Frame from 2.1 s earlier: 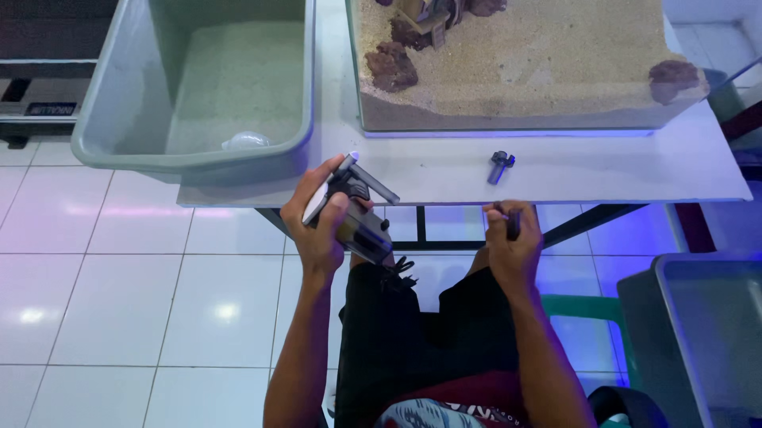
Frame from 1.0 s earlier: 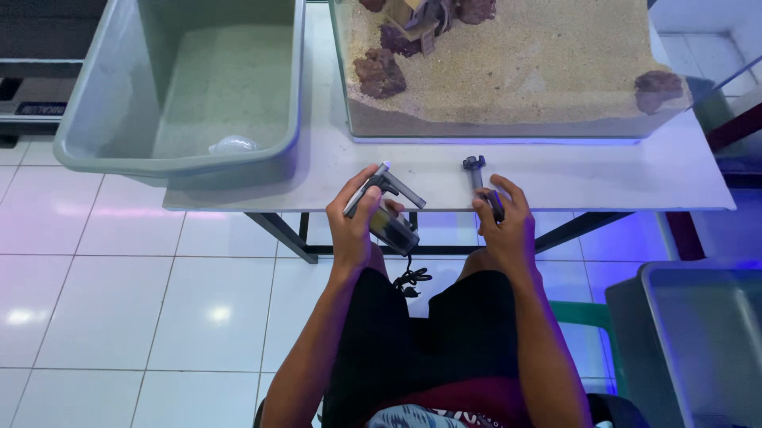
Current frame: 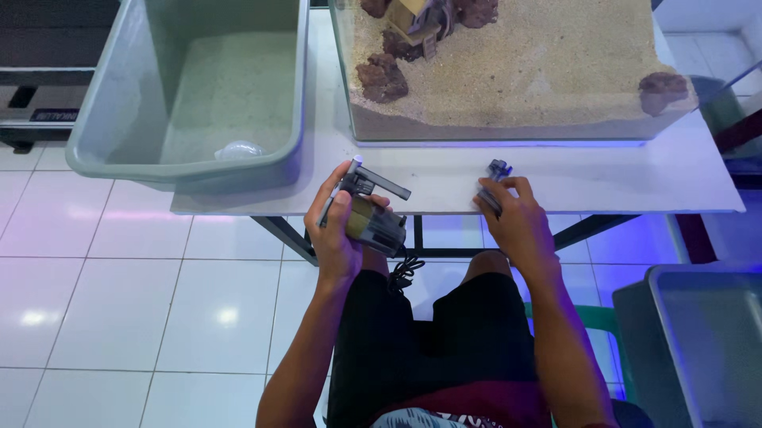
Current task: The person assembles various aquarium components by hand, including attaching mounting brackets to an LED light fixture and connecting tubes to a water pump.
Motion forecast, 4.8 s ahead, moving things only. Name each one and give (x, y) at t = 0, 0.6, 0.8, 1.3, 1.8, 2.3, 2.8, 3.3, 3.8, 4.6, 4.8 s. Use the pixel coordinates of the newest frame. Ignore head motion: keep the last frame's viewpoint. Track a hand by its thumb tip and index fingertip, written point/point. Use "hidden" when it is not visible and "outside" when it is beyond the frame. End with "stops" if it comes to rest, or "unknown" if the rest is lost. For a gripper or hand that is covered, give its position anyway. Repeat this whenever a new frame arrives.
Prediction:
translucent aquarium filter with black cord: (370, 219) (375, 218) (373, 217) (336, 217) (345, 196) (373, 176) stops
white filter lid: (331, 203) (336, 201) (334, 200) (314, 204) (295, 207) (345, 189) stops
short gray tube with knobbed head: (497, 172) (486, 152) stops
gray elbow tube: (489, 200) (484, 180) (493, 186) (413, 284) (493, 213) (452, 168) (440, 171) (472, 188) (468, 201) (461, 226) (463, 223)
gray tube with black clip: hidden hidden hidden hidden hidden hidden hidden hidden (434, 252) (413, 241) (416, 243)
left hand: (343, 193)/(349, 162) (349, 190)/(356, 163) (346, 191)/(353, 163) (292, 197)/(309, 164) (301, 200)/(293, 157) (389, 196)/(338, 150) (386, 195)/(329, 147) (395, 198)/(346, 165) (439, 230)/(452, 205) (428, 233)/(422, 189) (432, 241)/(429, 196)
right hand: (477, 201)/(482, 184) (479, 184)/(479, 169) (484, 182)/(483, 166) (393, 305)/(387, 281) (484, 203)/(466, 203) (434, 165)/(431, 155) (428, 180)/(462, 125) (454, 186)/(482, 141) (435, 260)/(444, 185) (450, 239)/(454, 216) (452, 235)/(455, 210)

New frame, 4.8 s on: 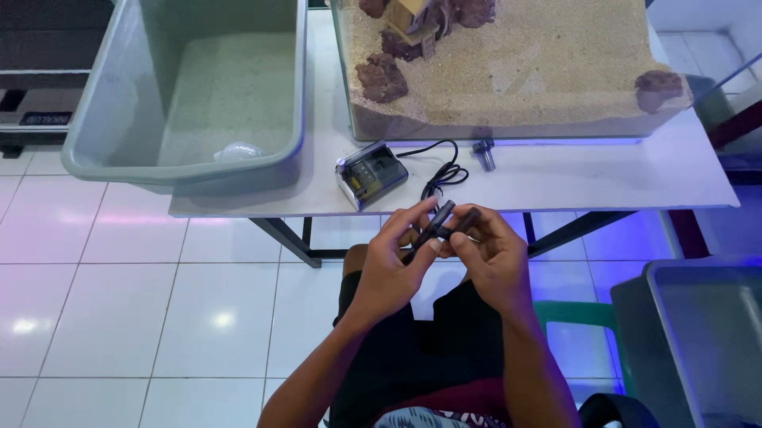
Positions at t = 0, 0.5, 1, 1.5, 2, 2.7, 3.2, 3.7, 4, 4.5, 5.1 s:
gray elbow tube: (467, 221) (451, 228) (446, 224) (463, 213) (522, 162) (507, 155) stops
straight gray tube: hidden hidden hidden (412, 285) (426, 290) (442, 264) (442, 246) hidden hidden hidden (488, 248)
gray tube with black clip: (419, 243) (416, 245) (414, 247) (411, 249) (429, 248) (431, 228) (421, 232) hidden hidden hidden (412, 220)
short dark gray tube: (441, 215) (422, 223) (419, 222) (408, 207) (434, 204) (421, 185) (388, 210) (364, 209) (379, 215) (388, 222) (385, 196)
left hand: (434, 240)/(431, 195) (432, 228)/(437, 235) (426, 224)/(430, 235) (419, 221)/(432, 207) (435, 222)/(449, 204) (425, 210)/(441, 190) (409, 212)/(418, 196) (381, 189)/(394, 203) (398, 197)/(412, 212) (407, 205)/(420, 219) (400, 208)/(400, 185)
right hand: (454, 234)/(456, 209) (439, 240)/(433, 240) (439, 232)/(434, 236) (451, 219)/(444, 218) (515, 174)/(529, 161) (474, 230)/(469, 219) (446, 250)/(425, 253) (418, 260)/(420, 265) (436, 263)/(425, 278) (445, 273)/(428, 283) (476, 248)/(468, 242)

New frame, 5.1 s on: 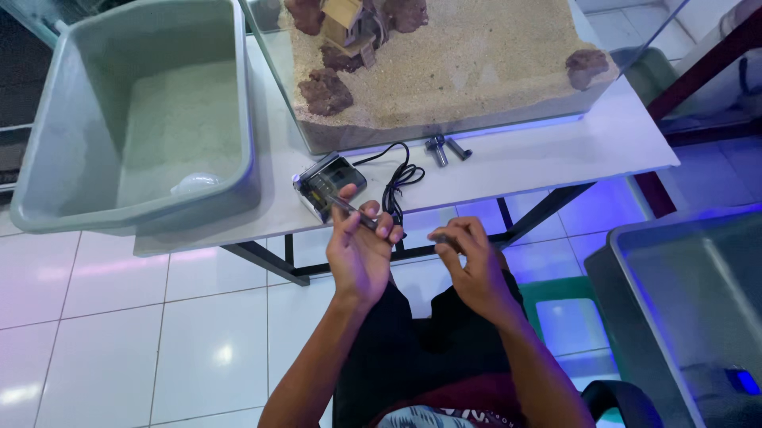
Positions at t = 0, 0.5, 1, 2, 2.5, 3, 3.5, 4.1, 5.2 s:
straight gray tube: (444, 239) (473, 170) (461, 163) stops
gray tube with black clip: (370, 224) (401, 228) (418, 229) (391, 256) hidden hidden hidden (424, 251) (442, 221)
short dark gray tube: (341, 204) (377, 195) (396, 194) (374, 241) hidden hidden hidden (400, 238) (425, 216)
left hand: (356, 213)/(354, 191) (395, 208)/(378, 184) (405, 215)/(399, 189) (367, 224)/(382, 196) (335, 209)/(378, 232) (368, 211)/(364, 257) (334, 203)/(350, 248) (303, 203)/(317, 212) (431, 225)/(429, 205)
right hand: (437, 241)/(430, 236) (467, 178)/(478, 169) (459, 168)/(471, 169) (403, 261)/(385, 277) (389, 266)/(381, 282) (398, 270)/(390, 292) (386, 259)/(391, 250) (408, 244)/(400, 229) (436, 227)/(440, 210)

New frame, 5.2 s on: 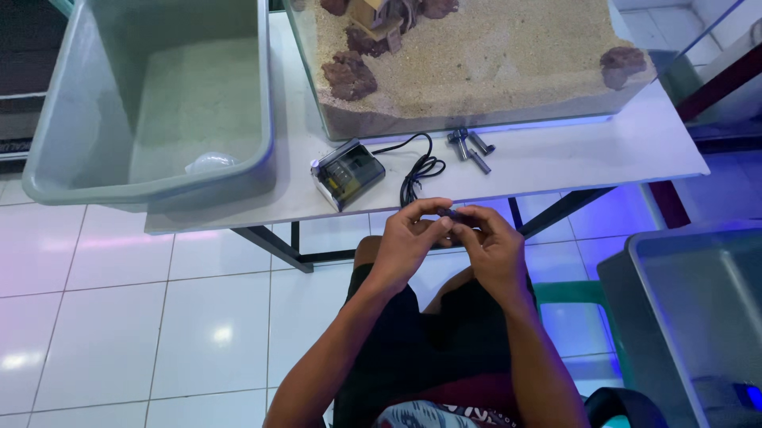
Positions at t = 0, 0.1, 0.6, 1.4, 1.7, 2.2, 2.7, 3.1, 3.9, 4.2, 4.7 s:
translucent aquarium filter with black cord: (349, 174) (349, 174) (349, 174) (349, 174) (349, 174) (349, 174) (349, 174) (349, 174) (335, 181) (313, 200) (306, 216)
white filter lid: (324, 189) (324, 189) (324, 189) (324, 189) (324, 189) (324, 189) hidden hidden (311, 199) (275, 214) (265, 212)
gray tube with black clip: (462, 220) (467, 220) (526, 168) (502, 165) stops
short dark gray tube: (446, 214) (452, 214) (510, 155) (515, 139) (499, 146) stops
left hand: (452, 223)/(450, 202) (450, 223)/(445, 197) (449, 220)/(448, 197) (443, 214)/(444, 197) (440, 212)/(442, 196) (425, 206)/(431, 196) (364, 181)/(339, 154) (360, 201)/(306, 139) (356, 205)/(279, 161) (324, 226)/(233, 175) (294, 241)/(246, 176)
right hand: (456, 225)/(461, 208) (457, 225)/(462, 208) (510, 166)/(520, 155) (515, 149)/(519, 143) (507, 148)/(507, 145) (535, 134)/(518, 137) (477, 190)/(486, 166) (403, 204)/(424, 152) (385, 204)/(381, 179) (402, 209)/(389, 188) (438, 245)/(444, 197)

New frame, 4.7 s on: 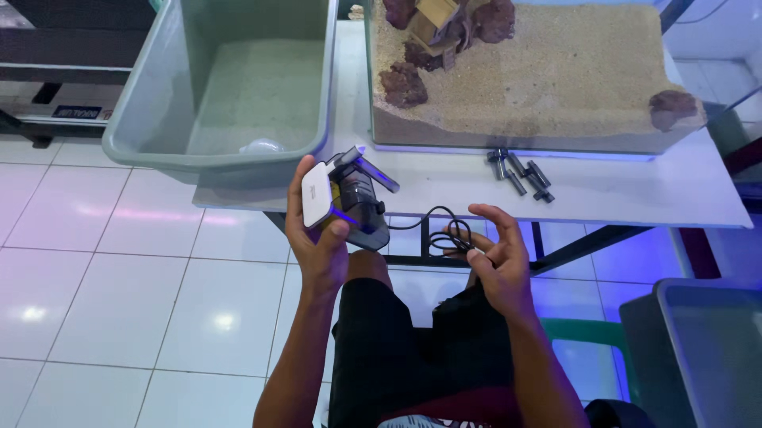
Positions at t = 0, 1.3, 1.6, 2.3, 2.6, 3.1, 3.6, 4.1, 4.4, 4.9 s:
translucent aquarium filter with black cord: (354, 204) (437, 284) (444, 269) (431, 293) (433, 318) (436, 289) (431, 276) (429, 259) (423, 249) (422, 247)
white filter lid: (316, 195) (430, 269) (439, 255) (467, 280) (543, 288) (478, 282) (446, 270) (432, 250) (422, 228) (414, 221)
left hand: (341, 225)/(302, 161) (403, 312)/(456, 236) (424, 301)/(453, 222) (426, 331)/(462, 242) (417, 370)/(462, 278) (433, 335)/(467, 243) (432, 319)/(458, 224) (434, 293)/(447, 222) (418, 264)/(427, 214) (401, 243)/(418, 206)
right hand: (469, 254)/(481, 208) (500, 243)/(506, 235) (493, 217)/(494, 209) (475, 290)/(461, 269) (548, 284)/(547, 263) (478, 286)/(479, 279) (456, 281)/(441, 278) (456, 279)/(443, 245) (416, 284)/(435, 236) (433, 265)/(459, 205)

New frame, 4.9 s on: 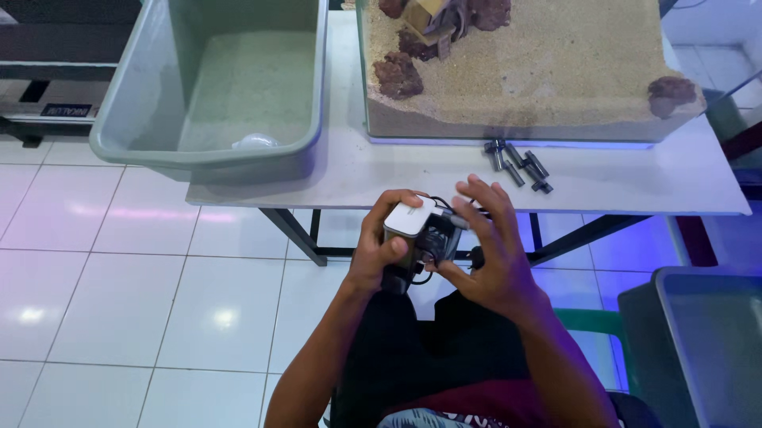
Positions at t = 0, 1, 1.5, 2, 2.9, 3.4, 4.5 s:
translucent aquarium filter with black cord: (417, 241) (417, 239) (417, 231) (425, 240) (481, 234) (603, 261) (547, 213)
white filter lid: (408, 215) (412, 200) (404, 198) (411, 205) (466, 205) (600, 227) (531, 202)
left hand: (396, 238)/(412, 200) (386, 203)/(426, 191) (396, 216)/(406, 184) (401, 214)/(421, 191) (481, 221)/(476, 196) (628, 246)/(624, 218) (570, 252)/(559, 168)
right hand: (428, 260)/(454, 198) (514, 222)/(504, 198) (494, 220)/(475, 188) (457, 237)/(449, 189) (473, 257)/(522, 190) (582, 278)/(660, 234) (523, 244)/(593, 184)

